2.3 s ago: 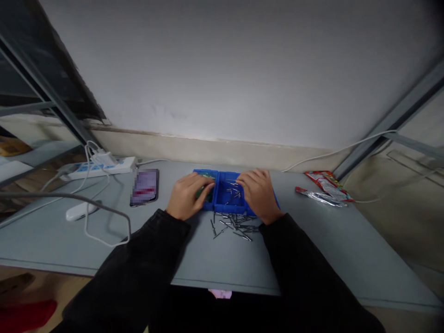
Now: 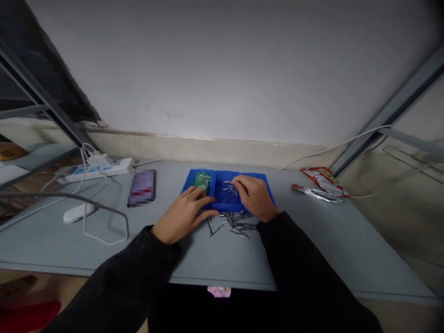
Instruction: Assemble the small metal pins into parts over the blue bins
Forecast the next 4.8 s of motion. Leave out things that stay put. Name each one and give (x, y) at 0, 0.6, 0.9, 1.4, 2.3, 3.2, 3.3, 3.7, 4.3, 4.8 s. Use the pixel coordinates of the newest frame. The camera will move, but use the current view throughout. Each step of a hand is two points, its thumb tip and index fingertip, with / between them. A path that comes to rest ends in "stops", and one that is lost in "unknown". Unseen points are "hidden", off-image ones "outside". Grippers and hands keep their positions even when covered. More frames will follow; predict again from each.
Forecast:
small metal pin: hidden (216, 206) (224, 181) stops
left hand: (217, 212)/(217, 201) (216, 205)/(219, 205) (222, 186)/(225, 175) (227, 181)/(228, 179) (224, 184)/(225, 183) (223, 183)/(224, 182) (224, 185)/(226, 185) (223, 183)/(223, 183) (224, 185)/(226, 185) (223, 183)/(222, 182)

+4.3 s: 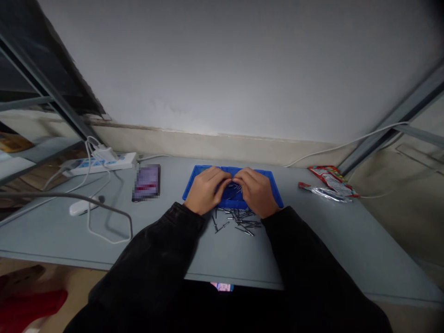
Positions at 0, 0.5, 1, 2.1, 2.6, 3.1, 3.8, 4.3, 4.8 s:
small metal pin: (215, 224) (215, 224) (215, 224) (215, 224) (215, 224) (215, 224) (214, 208) (232, 176) (230, 180)
left hand: (230, 181)/(232, 181) (229, 179)/(228, 178) (230, 180)/(230, 181) (230, 181)/(231, 181) (222, 174)/(223, 175) (218, 212)/(222, 212) (213, 209)/(215, 209) (231, 178)/(230, 176) (227, 180)/(227, 181)
right hand: (235, 179)/(234, 184) (242, 175)/(237, 178) (234, 178)/(234, 182) (234, 178)/(235, 184) (244, 171)/(243, 175) (244, 170)/(244, 166) (243, 172)/(242, 177) (237, 177)/(234, 180) (235, 180)/(233, 183)

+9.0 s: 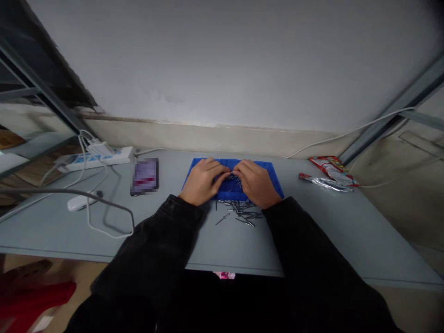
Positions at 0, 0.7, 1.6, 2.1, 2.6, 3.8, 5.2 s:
small metal pin: (223, 219) (223, 219) (223, 219) (223, 219) (223, 219) (223, 219) (236, 164)
left hand: (229, 174)/(230, 174) (229, 173)/(228, 173) (229, 173)/(228, 173) (228, 172)/(228, 173) (228, 172)/(228, 173) (227, 178)/(227, 178) (233, 165)/(234, 165)
right hand: (235, 171)/(234, 177) (235, 172)/(232, 176) (236, 170)/(233, 174) (237, 170)/(236, 175) (236, 171)/(233, 175) (240, 168)/(239, 164) (240, 166)/(239, 169)

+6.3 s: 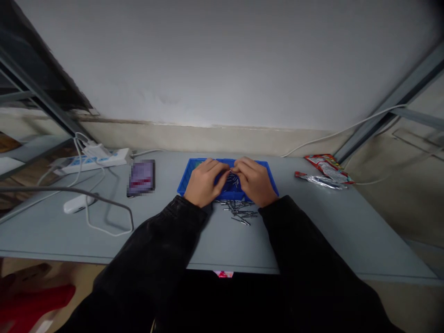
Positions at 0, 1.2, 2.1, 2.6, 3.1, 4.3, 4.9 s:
left hand: (229, 173)/(230, 172) (229, 173)/(229, 175) (228, 173)/(229, 173) (228, 172)/(228, 171) (216, 172)/(217, 171) (207, 209)/(209, 208) (206, 204)/(209, 206)
right hand: (237, 169)/(232, 175) (232, 170)/(231, 175) (233, 170)/(230, 169) (235, 167)/(234, 171) (238, 163)/(235, 166) (234, 167)/(230, 166) (234, 167)/(230, 166)

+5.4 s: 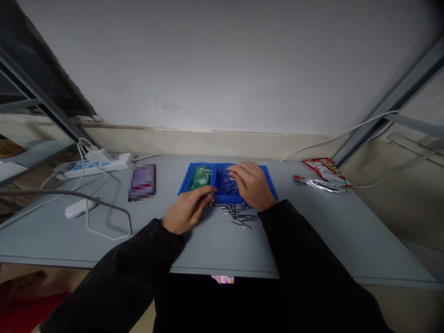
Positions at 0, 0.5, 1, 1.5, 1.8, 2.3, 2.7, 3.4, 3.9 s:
small metal pin: (214, 193) (228, 176) stops
left hand: (209, 200)/(217, 192) (226, 179)/(226, 169) (224, 179)/(224, 178) stops
right hand: (231, 174)/(226, 172) (232, 174)/(228, 178) (229, 176)/(226, 178) (231, 175)/(228, 179) (228, 178)/(225, 177) (229, 178)/(227, 182) (229, 178)/(226, 180) (230, 178)/(226, 177) (230, 179)/(228, 182)

